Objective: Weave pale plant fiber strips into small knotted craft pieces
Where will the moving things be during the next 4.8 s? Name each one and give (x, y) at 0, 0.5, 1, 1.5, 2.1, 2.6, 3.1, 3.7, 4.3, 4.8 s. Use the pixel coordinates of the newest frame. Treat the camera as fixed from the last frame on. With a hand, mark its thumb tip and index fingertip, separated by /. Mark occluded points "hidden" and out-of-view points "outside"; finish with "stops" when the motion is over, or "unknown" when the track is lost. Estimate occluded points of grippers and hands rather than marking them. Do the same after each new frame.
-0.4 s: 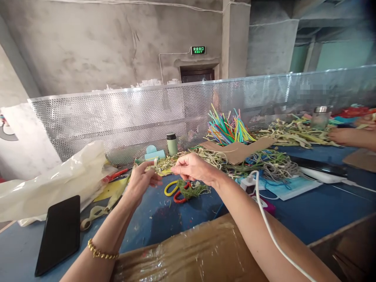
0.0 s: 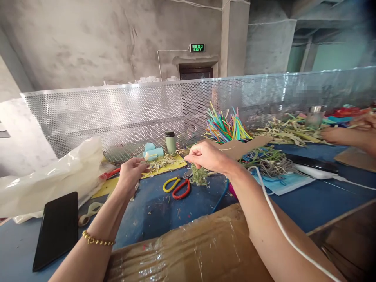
scissors with red and yellow handles: (179, 185) (179, 185) (176, 189) (187, 181) (191, 173) (194, 147) (177, 180) (177, 189) (175, 191) (173, 192)
tangled green fiber bundle: (199, 175) (191, 211) (191, 211) (191, 211) (191, 211) (191, 211) (191, 211) (191, 211) hidden hidden
small pale fiber knot with loose ends: (143, 166) (147, 176) (153, 178) (155, 190) (157, 193) (155, 192) (156, 188) stops
left hand: (149, 165)/(146, 164) (150, 173)/(149, 171) (151, 175)/(158, 167) (156, 183)/(157, 181) (159, 185)/(160, 186) (152, 187)/(155, 189) (156, 185)/(153, 186) (154, 180)/(151, 182) (152, 184)/(151, 184) (150, 184)/(151, 184)
right hand: (184, 159)/(194, 166) (174, 178)/(180, 185) (174, 187)/(178, 183) (191, 184)/(189, 178) (189, 175)/(189, 171) (191, 154)/(193, 141) (175, 188)/(174, 181) (180, 187)/(174, 182) (177, 190)/(173, 185) (176, 192)/(172, 188)

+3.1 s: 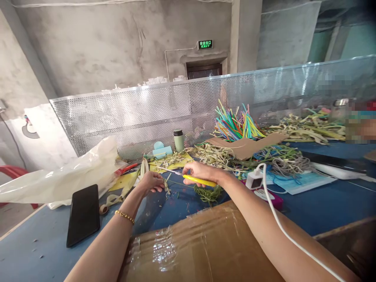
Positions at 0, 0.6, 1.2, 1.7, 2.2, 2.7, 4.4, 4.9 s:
scissors with red and yellow handles: (187, 177) (187, 185) (185, 187) (183, 189) (181, 190) (186, 189) hidden (210, 187)
tangled green fiber bundle: (209, 193) (209, 193) hidden hidden hidden hidden (241, 156) (242, 167)
left hand: (166, 181)/(163, 183) (165, 177)/(162, 179) (162, 181)/(161, 181) (161, 181)/(161, 181) (162, 180)/(161, 181) (159, 173)/(159, 175) (224, 116)/(226, 117) (175, 173)/(170, 174)
right hand: (185, 185)/(184, 178) (189, 184)/(183, 180) (186, 187)/(183, 183) stops

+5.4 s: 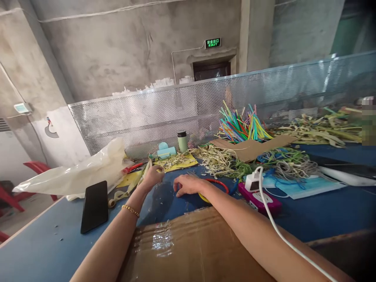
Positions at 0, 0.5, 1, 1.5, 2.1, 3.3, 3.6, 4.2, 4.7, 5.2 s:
pale knotted fiber strip piece: hidden hidden hidden hidden (177, 161) (170, 161) (169, 164) (167, 162) (171, 164) (170, 163)
right hand: (178, 198)/(175, 192) (177, 188)/(173, 189) (161, 207)/(163, 210) (214, 154)/(210, 155) (171, 163)/(179, 168) (176, 159)/(178, 163) (177, 163)/(177, 166) (169, 163)/(171, 166) (172, 164)/(176, 167) (169, 161)/(173, 164)

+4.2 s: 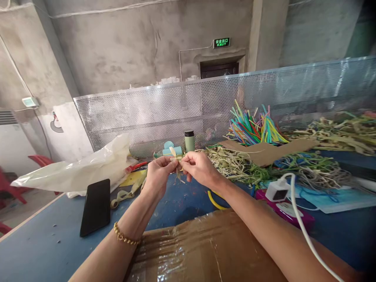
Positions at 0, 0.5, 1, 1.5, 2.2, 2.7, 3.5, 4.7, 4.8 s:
scissors with red and yellow handles: (216, 198) (216, 198) (216, 198) (216, 198) (216, 198) (216, 198) (216, 198) (207, 173) (205, 171)
pale knotted fiber strip piece: (178, 163) (182, 165) (182, 164) (181, 165) (177, 166) (179, 163) (173, 163) (164, 158) (161, 156)
left hand: (181, 161)/(179, 162) (187, 168)/(183, 161) (185, 164)/(180, 157) (184, 166)/(184, 163) (180, 165)/(178, 168) (180, 163)/(181, 166) (178, 164)/(174, 167) (167, 157)/(164, 159) (165, 155)/(162, 157)
right hand: (180, 164)/(183, 168) (183, 165)/(187, 168) (180, 162)/(184, 165) (187, 165)/(186, 167) (184, 169)/(183, 171) (186, 164)/(188, 167) (208, 162)/(214, 170) (206, 179)/(203, 174) (199, 176)/(198, 168)

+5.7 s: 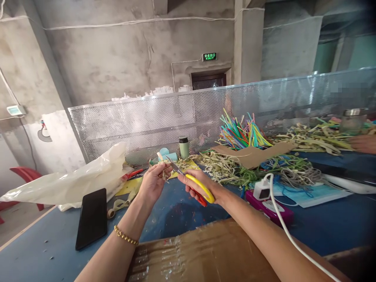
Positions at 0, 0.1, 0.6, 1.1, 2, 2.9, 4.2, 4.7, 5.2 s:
scissors with red and yellow handles: (190, 182) (191, 182) (191, 183) (195, 169) (194, 174) (199, 168) (197, 181) (203, 180) (213, 197)
pale knotted fiber strip piece: (163, 163) (163, 163) (164, 162) (167, 162) (186, 185) (177, 176) (171, 171) (175, 167) (180, 166)
left hand: (166, 163)/(166, 164) (165, 164)/(166, 164) (165, 164)/(164, 164) (169, 166)/(166, 167) (187, 190)/(187, 188) (179, 177)/(179, 181) (175, 170)/(172, 173) (173, 171)/(172, 171) (178, 174)/(176, 171)
right hand: (175, 177)/(186, 183) (175, 177)/(187, 183) (174, 177)/(184, 185) (185, 170)/(189, 165) (188, 179)/(184, 168) (187, 170)/(189, 164) (180, 180)/(187, 185) (197, 181)/(202, 181) (200, 180)/(199, 181)

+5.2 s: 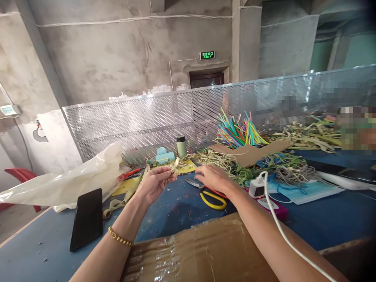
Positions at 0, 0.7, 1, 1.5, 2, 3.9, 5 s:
scissors with red and yellow handles: (207, 193) (207, 193) (208, 194) (207, 194) (198, 181) (194, 189) (212, 196)
pale knotted fiber strip piece: (176, 165) (182, 175) (162, 166) (160, 166) (161, 165) (164, 180) (155, 169)
left hand: (173, 173)/(172, 171) (184, 175)/(180, 173) (164, 166)/(163, 166) (161, 166)/(160, 165) (166, 167)/(163, 170) (170, 176)/(168, 174) (160, 168)/(157, 167)
right hand: (196, 179)/(196, 180) (183, 163)/(186, 169) (199, 188)/(204, 187) (206, 197)/(203, 188) (196, 180)/(191, 177) (182, 189)/(188, 188) (165, 177)/(165, 178)

